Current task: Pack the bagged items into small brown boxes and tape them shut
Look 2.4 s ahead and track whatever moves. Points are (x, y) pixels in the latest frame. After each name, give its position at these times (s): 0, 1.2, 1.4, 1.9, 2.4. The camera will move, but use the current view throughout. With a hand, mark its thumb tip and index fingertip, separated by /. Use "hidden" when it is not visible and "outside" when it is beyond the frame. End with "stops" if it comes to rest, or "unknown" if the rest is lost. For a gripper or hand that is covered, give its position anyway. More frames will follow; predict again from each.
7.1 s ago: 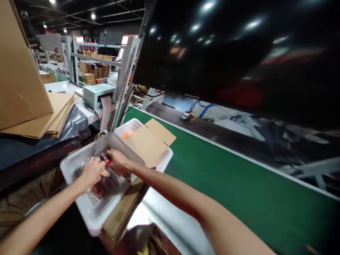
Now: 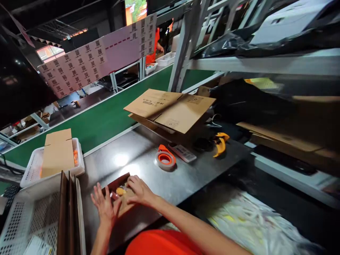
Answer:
small brown cardboard box: (120, 198) (138, 199) (139, 199) (129, 204) (129, 207)
orange tape dispenser: (166, 158) (166, 167) (154, 169) (133, 198) (133, 198)
left hand: (116, 198)/(108, 186) (136, 220)/(127, 193) (138, 221)/(129, 193) (127, 198)/(126, 191) (128, 188)/(135, 195)
right hand: (127, 203)/(126, 188) (170, 166)/(169, 161) (164, 175)/(156, 166) (152, 189)/(140, 190) (154, 190)/(139, 191)

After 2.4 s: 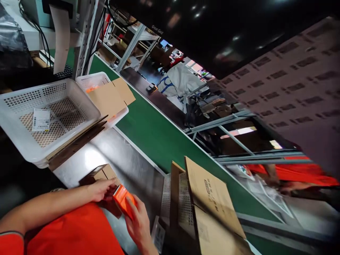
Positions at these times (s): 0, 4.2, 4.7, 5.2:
small brown cardboard box: (104, 186) hidden (143, 192) (145, 196)
orange tape dispenser: (124, 200) hidden hidden (168, 246)
white shipping label: (41, 120) hidden (66, 132) (105, 179)

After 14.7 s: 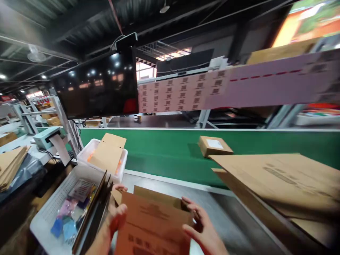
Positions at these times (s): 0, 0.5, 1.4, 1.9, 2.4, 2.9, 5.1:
small brown cardboard box: (154, 225) (155, 237) outside outside outside outside hidden

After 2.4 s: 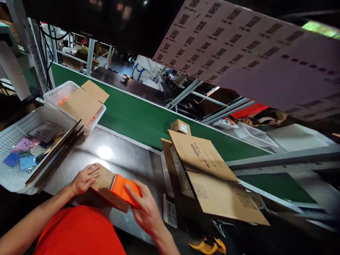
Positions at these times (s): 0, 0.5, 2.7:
orange tape dispenser: (125, 190) (119, 192) (161, 220)
small brown cardboard box: (108, 187) (101, 187) hidden
left hand: (94, 179)/(101, 175) (108, 174)/(110, 183) unknown
right hand: (136, 200)/(125, 186) (132, 200)/(120, 186) (157, 234)/(144, 215)

